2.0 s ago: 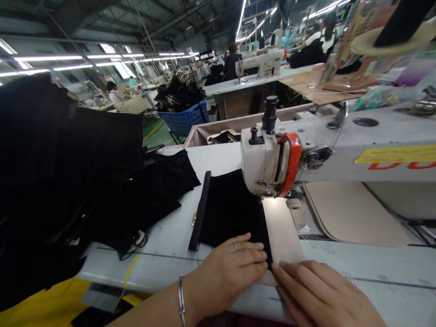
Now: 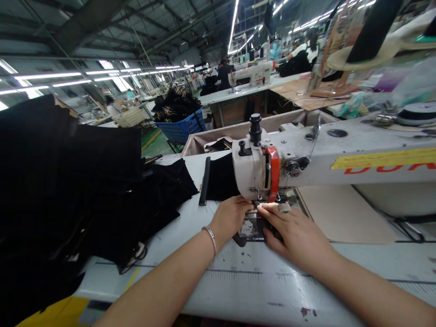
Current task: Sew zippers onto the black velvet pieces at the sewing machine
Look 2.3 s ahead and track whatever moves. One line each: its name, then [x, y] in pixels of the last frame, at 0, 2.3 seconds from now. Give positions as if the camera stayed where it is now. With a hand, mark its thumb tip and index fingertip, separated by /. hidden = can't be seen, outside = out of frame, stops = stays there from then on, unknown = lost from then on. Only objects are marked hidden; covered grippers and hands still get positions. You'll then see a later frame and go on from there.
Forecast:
black velvet piece with zipper: [220, 179] [222, 161]
beige fabric panel: [267, 206] [233, 185]
left hand: [248, 209]/[255, 211] [223, 184]/[226, 180]
right hand: [269, 230]/[259, 209] [342, 283]/[329, 259]

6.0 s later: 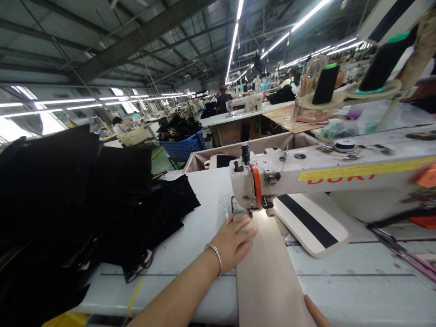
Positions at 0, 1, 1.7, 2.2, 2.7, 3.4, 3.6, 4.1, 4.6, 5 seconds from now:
beige fabric panel: [268, 277] [267, 277] [266, 275] [264, 274] [258, 275] [261, 271] [260, 278] [272, 284] [285, 280] [282, 282]
black velvet piece with zipper: hidden hidden hidden hidden hidden [128, 226] [195, 263] [219, 294] [237, 290] [238, 288]
left hand: [250, 245]/[258, 231] [248, 242]/[259, 230] [248, 241]/[258, 229] [249, 242]/[257, 229] [246, 244]/[253, 231] [134, 227]/[143, 216] [221, 264]/[224, 272] [226, 227]/[223, 225] [248, 221]/[245, 222] [247, 219]/[245, 220]

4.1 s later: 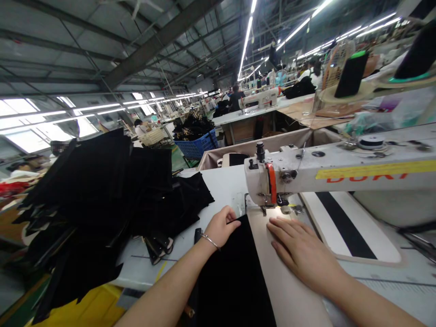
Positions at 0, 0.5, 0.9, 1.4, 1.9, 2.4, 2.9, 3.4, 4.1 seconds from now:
beige fabric panel: [286, 277] [300, 277] [298, 279] [299, 282] [297, 281] [297, 273] [294, 265] [287, 243] [283, 227]
black velvet piece with zipper: [233, 282] [250, 280] [252, 279] [253, 280] [251, 279] [245, 268] [245, 261] [242, 238] [239, 213]
left hand: [240, 222]/[237, 220] [261, 217]/[259, 218] [260, 215]/[259, 216] [262, 226]/[266, 222] [260, 228]/[267, 221] outside [279, 295]/[285, 265] [273, 276]/[281, 264] [268, 254]/[274, 253]
right hand: [277, 244]/[268, 226] [274, 246]/[268, 221] [273, 246]/[267, 219] [273, 248]/[269, 225] [274, 244]/[269, 222] outside/[291, 293] [314, 325]/[286, 293] [301, 303]/[284, 276] [291, 281]/[278, 257]

